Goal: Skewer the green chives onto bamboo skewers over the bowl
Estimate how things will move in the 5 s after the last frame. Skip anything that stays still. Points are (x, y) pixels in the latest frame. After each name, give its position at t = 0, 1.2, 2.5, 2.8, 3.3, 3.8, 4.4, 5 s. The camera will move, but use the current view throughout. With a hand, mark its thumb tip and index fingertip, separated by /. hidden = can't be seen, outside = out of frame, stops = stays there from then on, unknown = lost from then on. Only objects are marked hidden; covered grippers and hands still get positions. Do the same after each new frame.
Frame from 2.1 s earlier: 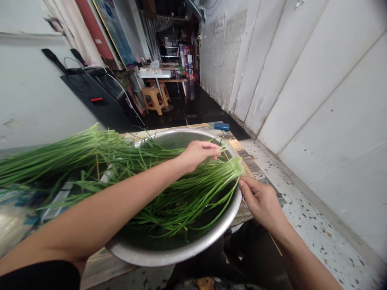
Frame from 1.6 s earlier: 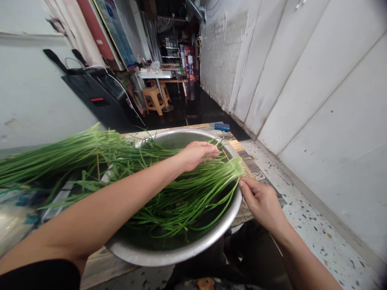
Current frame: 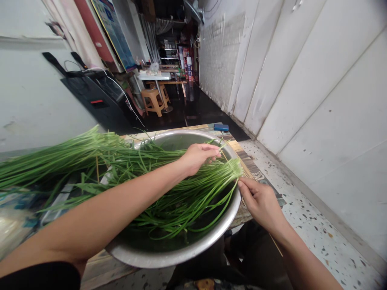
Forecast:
left hand: (220, 153)/(221, 151) (224, 159)/(225, 158) (219, 150)/(221, 150) stops

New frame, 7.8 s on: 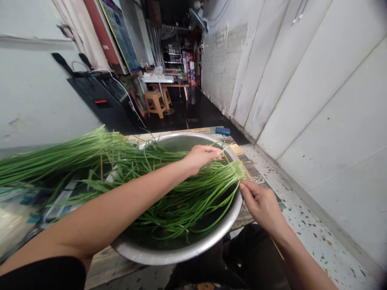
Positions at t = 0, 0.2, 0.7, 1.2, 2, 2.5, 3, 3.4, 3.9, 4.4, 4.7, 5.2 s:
left hand: (222, 154)/(222, 152) (221, 154)/(222, 153) (221, 154)/(222, 152) (221, 154)/(222, 153) (225, 159)/(226, 161) (214, 163)/(216, 160) (214, 160)/(216, 161) (220, 157)/(222, 154) (221, 156)/(221, 154) (221, 156)/(221, 153) (222, 156)/(222, 154) (215, 157)/(218, 155)

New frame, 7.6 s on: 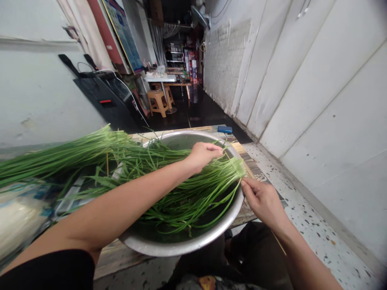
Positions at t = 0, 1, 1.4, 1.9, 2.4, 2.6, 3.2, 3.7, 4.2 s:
left hand: (223, 154)/(223, 151) (215, 156)/(218, 155) (212, 155)/(213, 158) (223, 153)/(224, 150) (223, 153)/(223, 150) (222, 153)/(223, 150) (224, 154)/(224, 151) (226, 160)/(228, 156) (209, 157)/(208, 157)

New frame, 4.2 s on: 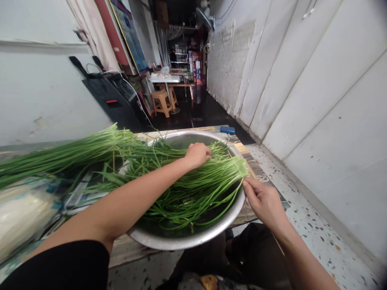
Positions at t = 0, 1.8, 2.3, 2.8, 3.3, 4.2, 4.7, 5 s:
left hand: (211, 157)/(210, 157) (219, 150)/(221, 152) (226, 151)/(226, 151) (226, 152)/(227, 151) (226, 152)/(227, 151) (226, 153)/(227, 150) (228, 159)/(230, 157) (215, 153)/(217, 155)

